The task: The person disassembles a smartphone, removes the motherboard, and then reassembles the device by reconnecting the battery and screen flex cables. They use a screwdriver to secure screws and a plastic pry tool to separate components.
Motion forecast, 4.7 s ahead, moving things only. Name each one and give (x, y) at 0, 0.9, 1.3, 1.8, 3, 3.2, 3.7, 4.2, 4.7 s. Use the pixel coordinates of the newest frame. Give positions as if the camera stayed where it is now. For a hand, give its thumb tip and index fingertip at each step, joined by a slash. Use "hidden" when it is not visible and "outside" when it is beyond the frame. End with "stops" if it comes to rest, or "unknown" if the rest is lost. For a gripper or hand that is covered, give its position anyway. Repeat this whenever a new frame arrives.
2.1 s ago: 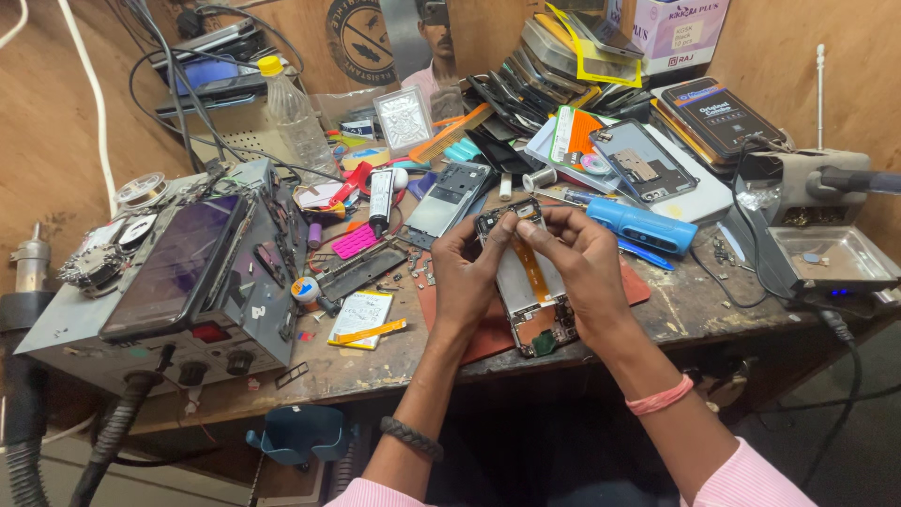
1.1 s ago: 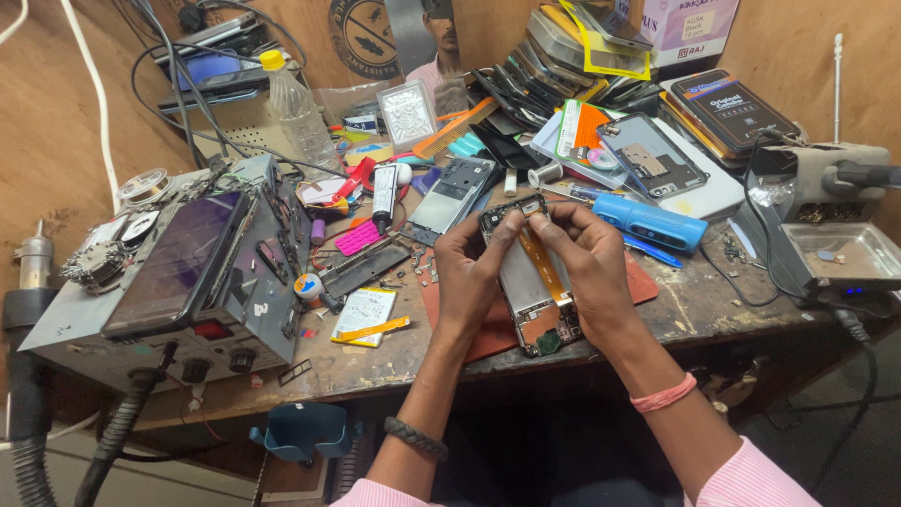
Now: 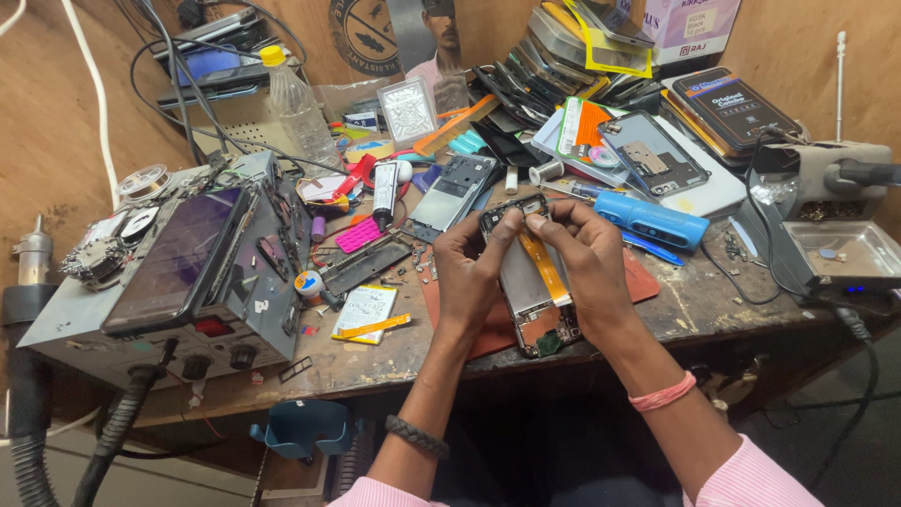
right hand: (537, 220)/(531, 217) (541, 219)/(532, 221) (537, 227)/(531, 221) (533, 226)/(527, 221) (537, 228)/(531, 222) (535, 226)/(529, 225) (533, 223)/(527, 235) stops

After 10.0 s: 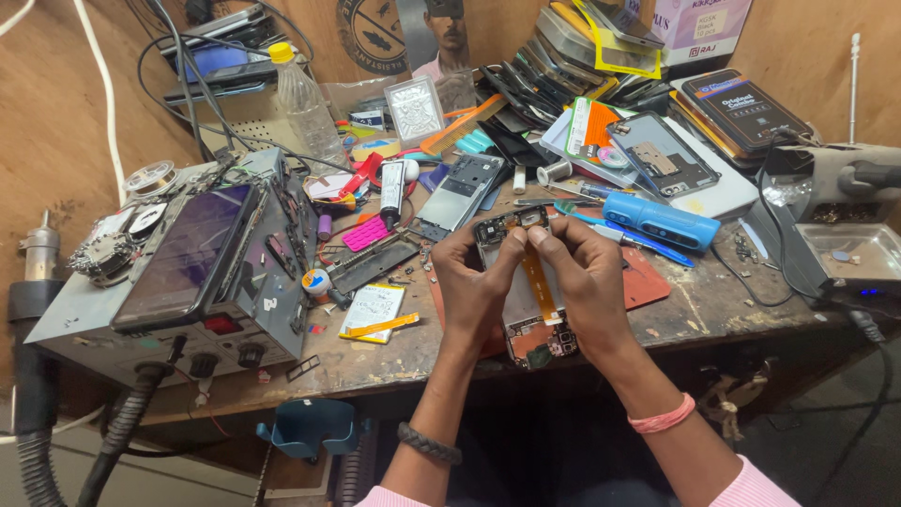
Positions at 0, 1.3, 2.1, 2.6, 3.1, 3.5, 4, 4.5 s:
opened smartphone chassis with orange flex cable: (525, 287) (526, 289) (527, 292) (525, 288) (522, 293) (526, 308) (521, 312) (519, 316)
left hand: (522, 235)/(522, 227) (515, 235)/(522, 231) (510, 230)/(497, 200) (506, 224)/(504, 207) (504, 229)/(504, 213) (504, 244)/(503, 230) (493, 247)/(498, 242) (492, 251)/(495, 246)
right hand: (539, 233)/(528, 245) (537, 237)/(528, 244) (532, 241)/(528, 245) (532, 244)/(520, 242) (536, 245)/(518, 245) (519, 258)/(509, 255) (510, 264)/(507, 265) (511, 267)/(506, 261)

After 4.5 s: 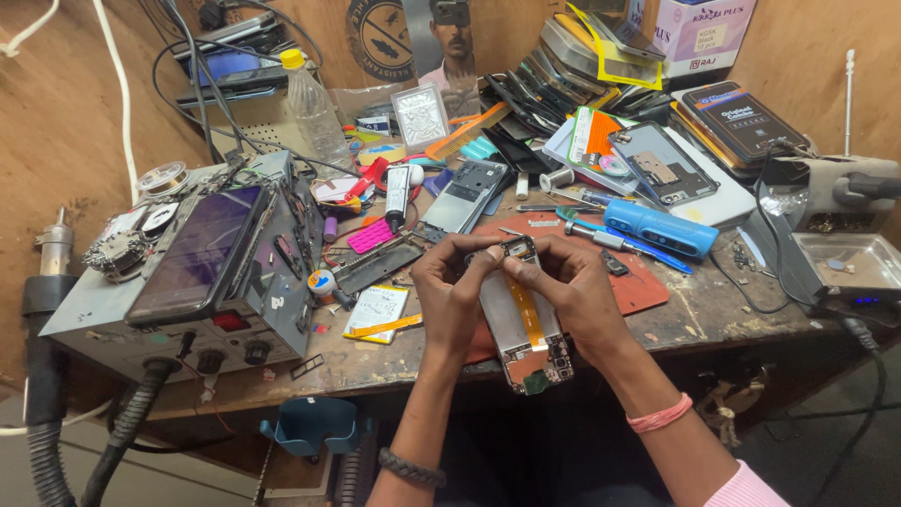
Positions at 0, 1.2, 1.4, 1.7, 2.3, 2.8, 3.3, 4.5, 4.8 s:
opened smartphone chassis with orange flex cable: (520, 314) (520, 311) (521, 313) (523, 313) (521, 316) (522, 317) (515, 303) (510, 247) (511, 247)
left hand: (493, 250)/(496, 245) (497, 248)/(496, 244) (500, 248)/(499, 243) (477, 251)/(501, 242) (495, 250)/(500, 248) (496, 249)/(497, 249) (472, 241)/(473, 235) (536, 276)/(487, 217) (526, 285)/(487, 221)
right hand: (513, 266)/(508, 260) (516, 264)/(509, 252) (518, 263)/(511, 256) (522, 261)/(516, 257) (515, 265)/(511, 260) (515, 265)/(510, 259) (543, 236)/(518, 233) (536, 241)/(529, 239) (535, 246)/(530, 236)

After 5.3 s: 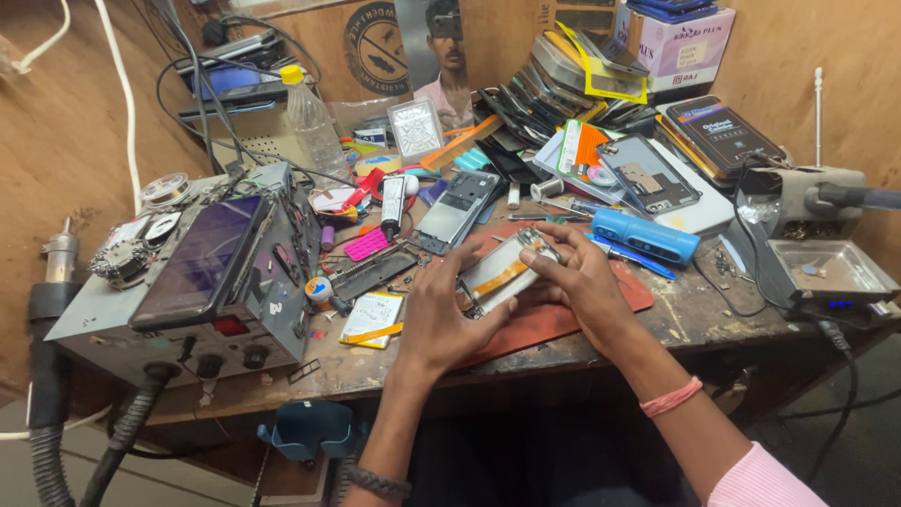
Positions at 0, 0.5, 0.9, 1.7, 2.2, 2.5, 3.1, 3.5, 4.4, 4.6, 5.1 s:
opened smartphone chassis with orange flex cable: (501, 273) (501, 289) (504, 293) (502, 297) (500, 301) (499, 303) (497, 304) (497, 307) (506, 305) (502, 302) (513, 298)
left hand: (509, 303)/(478, 246) (510, 319)/(490, 249) (508, 323)/(488, 248) (513, 327)/(502, 258) (518, 330)/(505, 275) (521, 335)/(508, 274) (523, 328)/(497, 278) (523, 328)/(500, 281) (525, 328)/(512, 267) (522, 329)/(523, 283) (516, 319)/(515, 271)
right hand: (527, 256)/(529, 228) (527, 251)/(527, 230) (547, 235)/(528, 235) (562, 270)/(543, 253) (559, 277)/(536, 262) (555, 282)/(533, 266) (555, 284)/(534, 267) (559, 283)/(540, 274) (581, 291)/(563, 282) (585, 291)/(564, 279) (607, 290)/(575, 272)

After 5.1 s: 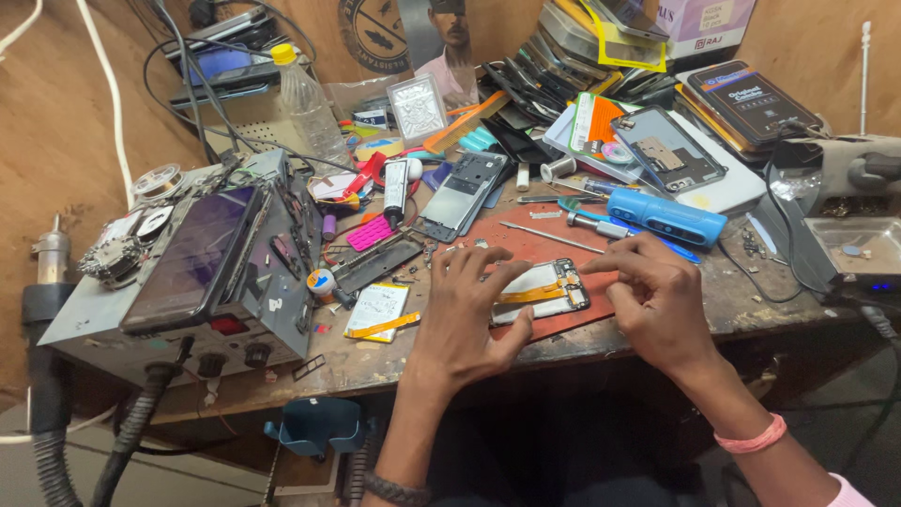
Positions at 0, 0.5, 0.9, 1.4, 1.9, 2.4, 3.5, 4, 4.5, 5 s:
small black speaker module: hidden (620, 253) (623, 255) (606, 265) (588, 274) (584, 271) (584, 292) (581, 292) stops
left hand: (526, 316)/(525, 265) (490, 278)/(499, 244) (481, 276)/(491, 243) (528, 299)/(521, 265) (532, 303)/(523, 278) (576, 301)/(557, 257) (578, 308)/(568, 287) (580, 300)/(570, 284) (577, 302)/(574, 284) (566, 307)/(563, 269)
right hand: (623, 283)/(589, 264) (636, 241)/(638, 228) (629, 264)/(640, 252) (642, 248)/(652, 246) (605, 277)/(600, 281) (606, 274)/(601, 284) (609, 273)/(601, 273) (593, 291)/(590, 281) (597, 286)/(588, 278) (589, 298)/(584, 283)

